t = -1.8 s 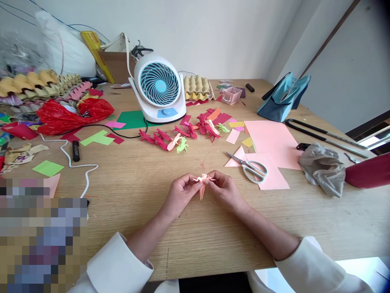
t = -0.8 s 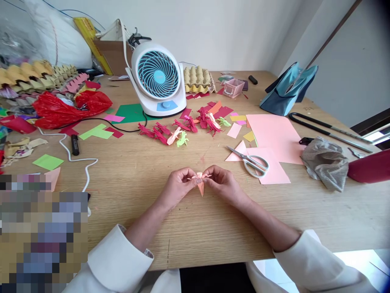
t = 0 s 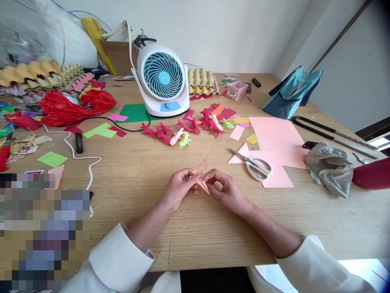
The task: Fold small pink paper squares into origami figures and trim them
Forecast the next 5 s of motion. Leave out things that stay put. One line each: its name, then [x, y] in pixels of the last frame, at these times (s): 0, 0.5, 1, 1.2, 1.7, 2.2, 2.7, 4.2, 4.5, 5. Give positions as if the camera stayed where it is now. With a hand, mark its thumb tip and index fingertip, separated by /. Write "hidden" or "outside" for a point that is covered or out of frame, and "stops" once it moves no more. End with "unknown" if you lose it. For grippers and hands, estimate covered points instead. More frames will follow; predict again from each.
right hand: [207, 183]/[205, 184] [209, 185]/[204, 186] [208, 185]/[204, 186] [207, 184]/[205, 187] [205, 180]/[208, 182] [205, 179]/[209, 178] [206, 178]/[208, 176] [204, 183]/[205, 181] stops

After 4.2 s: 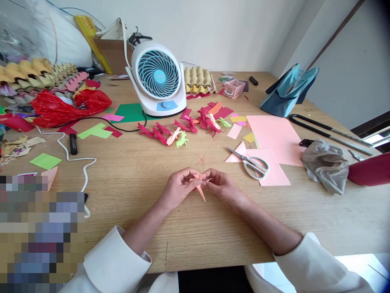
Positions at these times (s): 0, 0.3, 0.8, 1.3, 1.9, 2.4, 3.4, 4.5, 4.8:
small pink origami figure: [199, 181] [201, 180] [199, 180] [205, 175] [205, 176] [207, 176] [205, 177] stops
right hand: [200, 183]/[201, 181] [201, 180]/[204, 181] [201, 181]/[203, 180] [205, 176]/[207, 179] [204, 178]/[205, 180] [205, 176]/[210, 179] [204, 177]/[209, 181] [203, 179]/[208, 182] [201, 181]/[207, 184]

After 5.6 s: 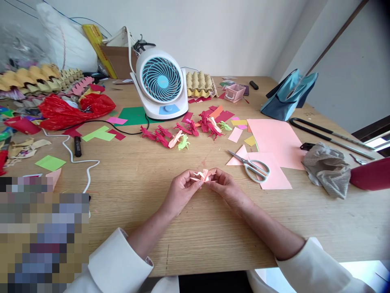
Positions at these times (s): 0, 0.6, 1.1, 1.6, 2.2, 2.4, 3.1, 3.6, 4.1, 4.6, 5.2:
small pink origami figure: [203, 176] [205, 179] [204, 177] [204, 175] [205, 178] [200, 181] [202, 186] [200, 187] [201, 189] [204, 190] [205, 190]
left hand: [205, 180]/[203, 179] [209, 182]/[206, 177] [205, 180]/[203, 177] [197, 177]/[195, 167] [201, 182]/[204, 184] [198, 176]/[199, 180] [205, 181]/[204, 183] [203, 179]/[202, 187] [204, 180]/[202, 189] [206, 181]/[204, 189] [208, 182]/[205, 187]
right hand: [205, 182]/[208, 180] [204, 185]/[208, 178] [205, 182]/[209, 177] [209, 177]/[211, 174] [208, 178]/[208, 175] [213, 172]/[210, 174] [206, 182]/[204, 184] stops

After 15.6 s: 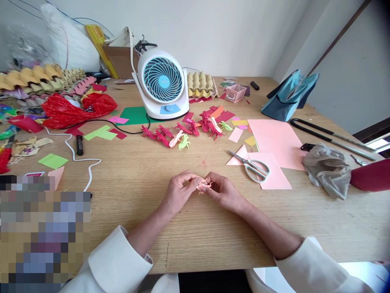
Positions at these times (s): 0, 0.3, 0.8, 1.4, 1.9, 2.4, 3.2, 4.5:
small pink origami figure: [202, 186] [203, 184] [203, 183] [210, 187] [203, 187] [200, 188] [202, 190] [205, 183]
left hand: [203, 178]/[205, 185] [199, 175]/[203, 183] [203, 180]/[201, 181] [206, 187]/[213, 187] [202, 180]/[200, 186] [200, 182]/[198, 188] [205, 182]/[201, 189] [199, 180]/[201, 182]
right hand: [199, 188]/[204, 189] [201, 185]/[204, 187] [206, 182]/[208, 177] [210, 177]/[209, 172] [211, 176]/[207, 177] [204, 184]/[203, 182] [205, 183]/[205, 183] [208, 182]/[205, 185]

